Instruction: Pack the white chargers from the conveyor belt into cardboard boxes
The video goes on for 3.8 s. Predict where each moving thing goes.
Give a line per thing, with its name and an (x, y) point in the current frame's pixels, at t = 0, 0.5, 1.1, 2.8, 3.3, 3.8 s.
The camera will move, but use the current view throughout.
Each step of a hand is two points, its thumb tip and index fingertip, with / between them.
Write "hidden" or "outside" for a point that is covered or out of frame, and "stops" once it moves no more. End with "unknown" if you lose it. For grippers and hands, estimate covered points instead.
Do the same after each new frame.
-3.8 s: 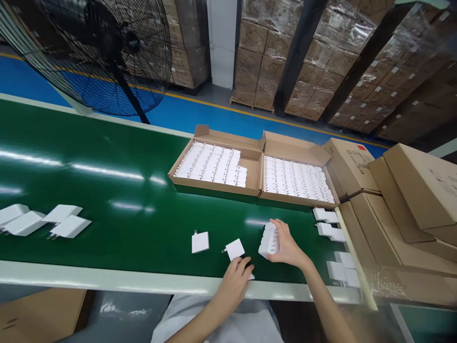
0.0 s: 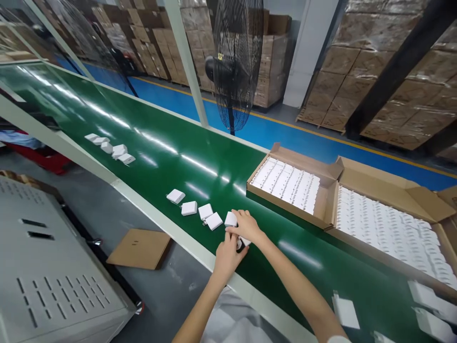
bunch of white chargers: (239, 238) (252, 245) hidden (302, 263) (314, 273) (327, 284)
small white wiping cloth: hidden hidden hidden (282, 272) (309, 267) outside
left hand: (243, 247)/(237, 240) (255, 255)/(244, 245) (266, 272)/(265, 256) (273, 273)/(284, 257) (308, 265)/(312, 250) (388, 332)/(409, 309)
right hand: (230, 229)/(232, 212) (255, 235)/(253, 233) (226, 235)/(228, 222) (308, 283)/(300, 242) unknown

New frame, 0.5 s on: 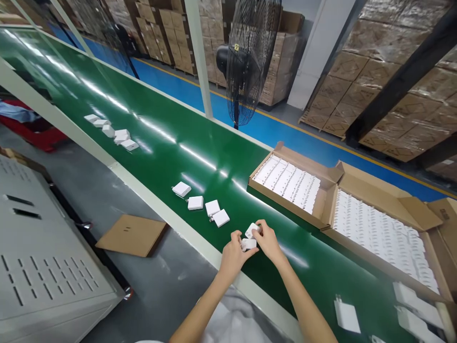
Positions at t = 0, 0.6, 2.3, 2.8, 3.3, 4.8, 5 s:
bunch of white chargers: (250, 239) hidden (299, 259) (309, 269) (321, 280) (320, 209) (320, 209)
bunch of white chargers: hidden hidden hidden hidden hidden (244, 238) (255, 251)
small white wiping cloth: hidden hidden (277, 266) (310, 261) (389, 338) hidden hidden
left hand: (253, 248)/(243, 238) (263, 265)/(262, 250) (269, 267)/(281, 252) (309, 260)/(314, 246) (377, 325)/(398, 306) (238, 243)/(242, 230) (250, 255)/(258, 243)
right hand: (254, 230)/(253, 227) (226, 227)/(228, 214) (304, 277)/(298, 238) unknown

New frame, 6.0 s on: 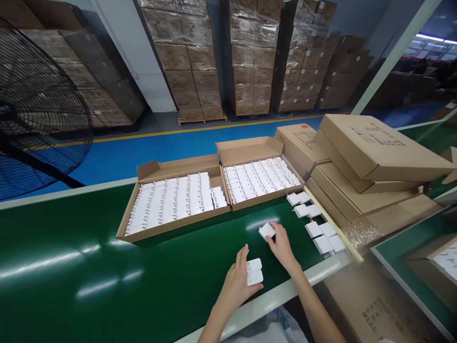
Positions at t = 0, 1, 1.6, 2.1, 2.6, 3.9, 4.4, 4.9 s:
bunch of white chargers: (253, 272) (250, 267) (264, 254) (222, 277) (229, 277) (254, 276) (211, 214) (211, 181)
small white wiping cloth: hidden hidden hidden hidden hidden (301, 295) (159, 262) (109, 236)
left hand: (258, 286)/(249, 247) (253, 286)/(244, 242) (267, 279)/(254, 239) (228, 302)/(220, 260) (230, 301)/(225, 262) (291, 289)/(298, 255) (145, 251)/(159, 243) (125, 199)/(134, 206)
right hand: (268, 236)/(267, 225) (279, 226)/(278, 219) (263, 237)/(258, 232) (221, 251)/(220, 255) (232, 311)/(213, 266) (250, 270)/(245, 255) (214, 214)/(208, 199) (212, 189)/(204, 175)

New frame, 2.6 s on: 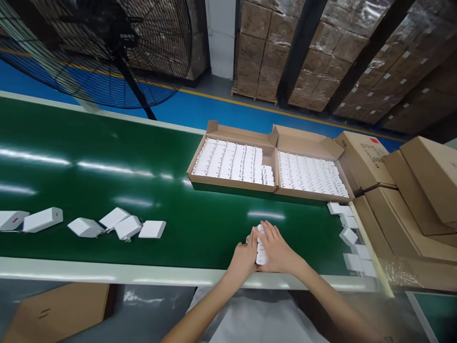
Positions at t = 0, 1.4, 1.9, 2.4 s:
bunch of white chargers: (261, 245) (291, 255) (274, 188) (264, 159)
small white wiping cloth: hidden (347, 291) (226, 206) (181, 169)
left hand: (256, 263)/(259, 232) (336, 282)/(353, 258) (220, 192)/(227, 192) (198, 145)/(199, 154)
right hand: (259, 271)/(253, 230) (291, 248)/(284, 234) (282, 189)/(272, 174) (263, 167)/(259, 151)

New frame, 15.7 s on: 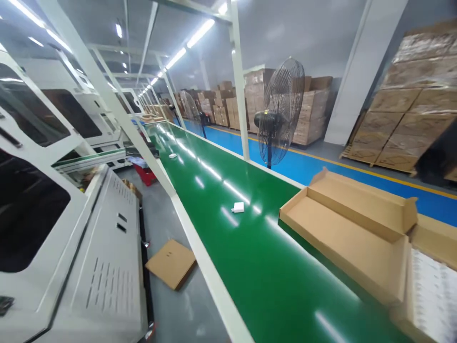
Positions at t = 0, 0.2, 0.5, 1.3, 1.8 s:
white charger: (239, 207) (239, 207) (239, 207) (278, 282) outside

